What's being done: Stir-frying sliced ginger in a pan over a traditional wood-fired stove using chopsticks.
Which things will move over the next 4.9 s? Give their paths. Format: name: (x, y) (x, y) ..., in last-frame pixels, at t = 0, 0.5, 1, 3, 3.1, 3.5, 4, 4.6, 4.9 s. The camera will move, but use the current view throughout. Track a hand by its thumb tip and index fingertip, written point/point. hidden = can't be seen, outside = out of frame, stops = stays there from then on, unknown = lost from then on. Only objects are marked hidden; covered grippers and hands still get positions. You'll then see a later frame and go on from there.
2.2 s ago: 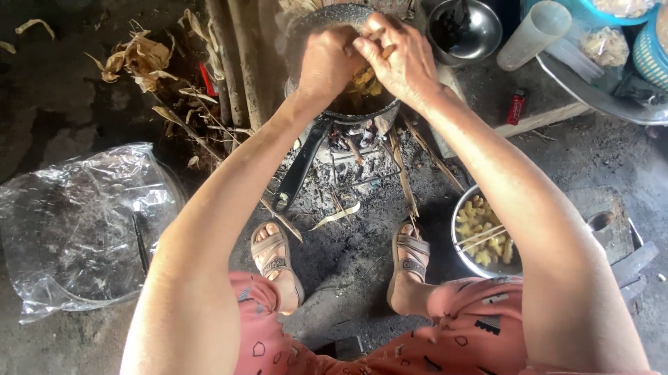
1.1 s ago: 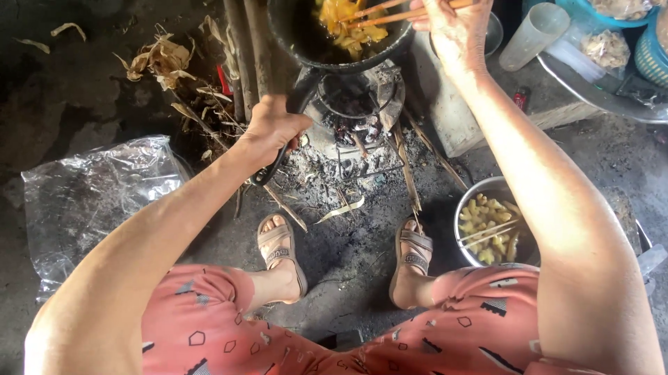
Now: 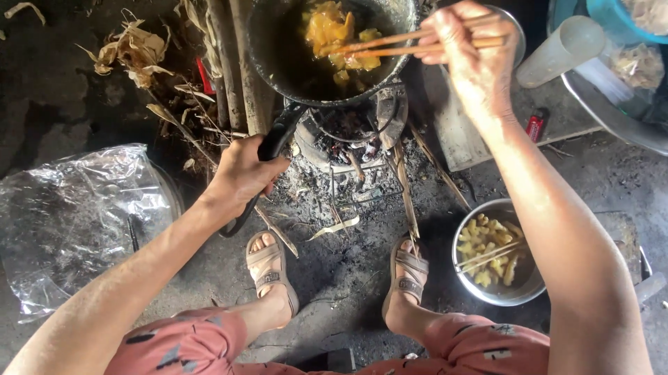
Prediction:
black speckled frying pan: (332, 37) (334, 47) (343, 61) (347, 79) (353, 79) (355, 78) stops
pair of brown wooden chopsticks: (417, 43) (435, 28) (429, 59) (373, 87) (376, 88) stops
pale dried corn husk piece: hidden hidden hidden (195, 209) (195, 209) (195, 209) (195, 209) (201, 202) (204, 199)
left hand: (289, 167)/(288, 154) (290, 170)/(285, 172) (295, 185)/(292, 174) (309, 186)/(313, 169) (316, 185)/(324, 144) (333, 195)/(323, 176) (151, 160)/(158, 161) (221, 192)/(217, 192) (227, 194)/(221, 187)
right hand: (441, 16)/(429, 16) (451, 16)/(445, 23) (444, 47)/(432, 49) (375, 139)/(371, 75) (378, 140)/(372, 77) (387, 155)/(375, 94) (449, 153)/(441, 99) (476, 175)/(475, 141) (469, 184)/(466, 156)

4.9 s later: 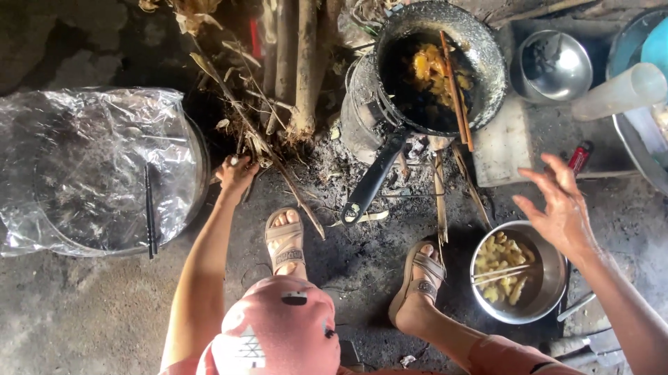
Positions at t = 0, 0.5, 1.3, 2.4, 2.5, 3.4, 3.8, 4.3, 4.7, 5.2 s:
black speckled frying pan: (440, 69) (440, 69) (440, 69) (439, 69) (439, 69) outside outside outside outside outside
pale dried corn husk piece: (232, 164) (233, 156) (393, 235) (482, 180) (491, 170) (461, 88) (450, 91) (455, 88) (401, 67) (337, 97)
black metal ring trivet: (440, 112) (440, 112) (440, 112) (440, 112) (440, 112) (440, 112) (427, 100) (430, 84) (364, 58) hidden
left hand: (256, 164)/(249, 156) (236, 160)/(239, 154) (377, 218)/(384, 210) (392, 189)/(373, 175) (381, 187)/(371, 178) (370, 158)/(363, 156) (360, 154)/(354, 151) (328, 146)/(319, 145) (274, 136)/(260, 146) (216, 174)/(211, 176)
right hand: (517, 200)/(521, 172) (508, 206)/(508, 183) (395, 250)/(393, 228) (491, 180)/(495, 176) (501, 173)/(505, 170) (452, 91)/(458, 91) (453, 84)/(447, 86) (467, 91)/(464, 88) (410, 67)/(412, 69) (277, 115)/(281, 112)

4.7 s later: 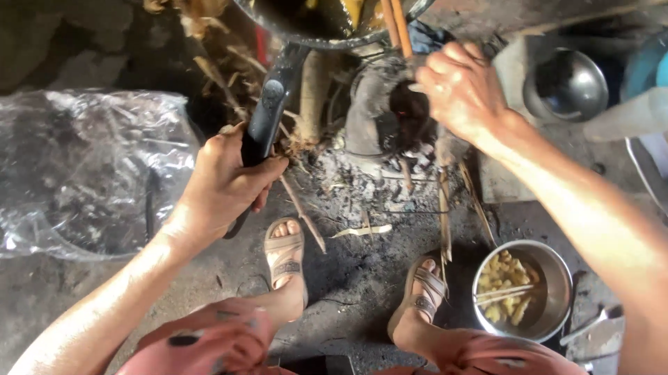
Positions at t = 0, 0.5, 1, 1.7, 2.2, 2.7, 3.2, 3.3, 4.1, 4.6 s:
black speckled frying pan: (332, 8) (276, 6) (427, 71) (433, 91) stops
pair of brown wooden chopsticks: (396, 23) (396, 23) (396, 23) (396, 23) (447, 105) (485, 89) (511, 83) (526, 87) (523, 95) (498, 94)
pale dried corn husk piece: (417, 85) (351, 112) (302, 132) stops
left hand: (285, 162)/(270, 172) (225, 197)/(220, 199) (351, 198)/(343, 200) (383, 204)/(370, 194) (416, 177)/(390, 152) (470, 43)/(455, 44) (353, 10)/(339, 0) (336, 24)/(326, 48) (317, 65)/(312, 66) (326, 68)/(320, 65)
right hand: (427, 86)/(428, 88) (289, 126)/(293, 123) (337, 238)/(340, 233) (476, 220)/(468, 209) (462, 162)/(445, 148) (499, 86)/(499, 94) (516, 65)/(508, 76) (528, 67)/(527, 74) (531, 76)/(523, 86) (520, 82)/(507, 92)

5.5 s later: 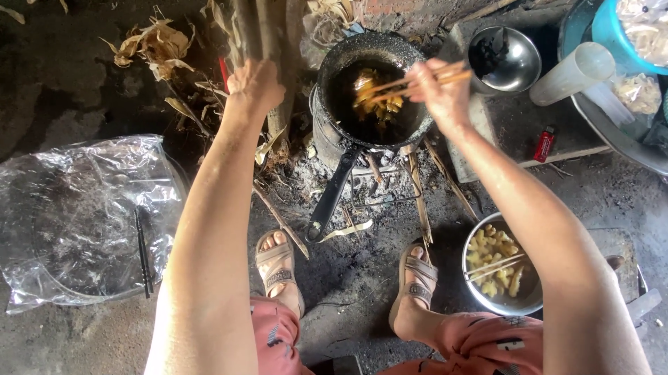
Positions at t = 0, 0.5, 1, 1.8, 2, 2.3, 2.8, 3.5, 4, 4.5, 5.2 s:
pair of brown wooden chopsticks: (415, 84) (447, 83) (441, 72) (407, 85) (449, 68) (448, 81) (435, 79) (421, 66) (405, 74) (412, 101) (454, 69)
left hand: (270, 90)/(269, 71) (264, 90)/(264, 71) (273, 90)/(269, 69) (285, 81)/(296, 75) (316, 70)/(318, 66) (293, 76)/(311, 65) (295, 83)/(303, 82) (277, 86)/(286, 90) (285, 85)/(296, 85) (291, 84)/(301, 82) (290, 83)/(303, 86)
right hand: (415, 66)/(409, 71) (452, 65)/(443, 66) (453, 51)/(441, 56) (409, 68)/(402, 72) (448, 48)/(439, 55) (450, 60)/(443, 67) (432, 64)/(425, 68) (426, 53)/(419, 54) (409, 59)/(402, 64) (410, 80)/(405, 86) (460, 48)/(448, 58)

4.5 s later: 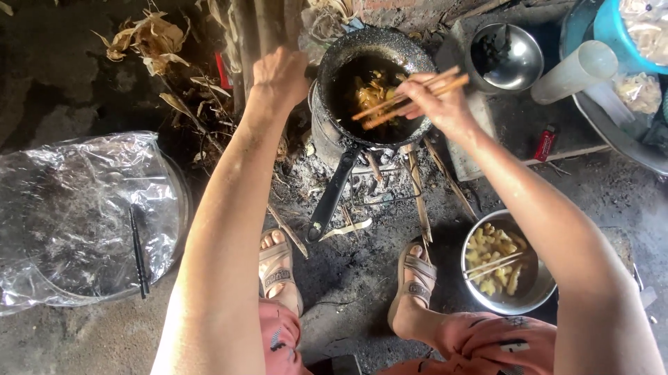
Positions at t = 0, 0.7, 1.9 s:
pair of brown wooden chopsticks: (411, 98) (453, 66) (454, 87)
right hand: (409, 76)/(404, 83) (460, 44)/(447, 54) (449, 68)/(442, 76)

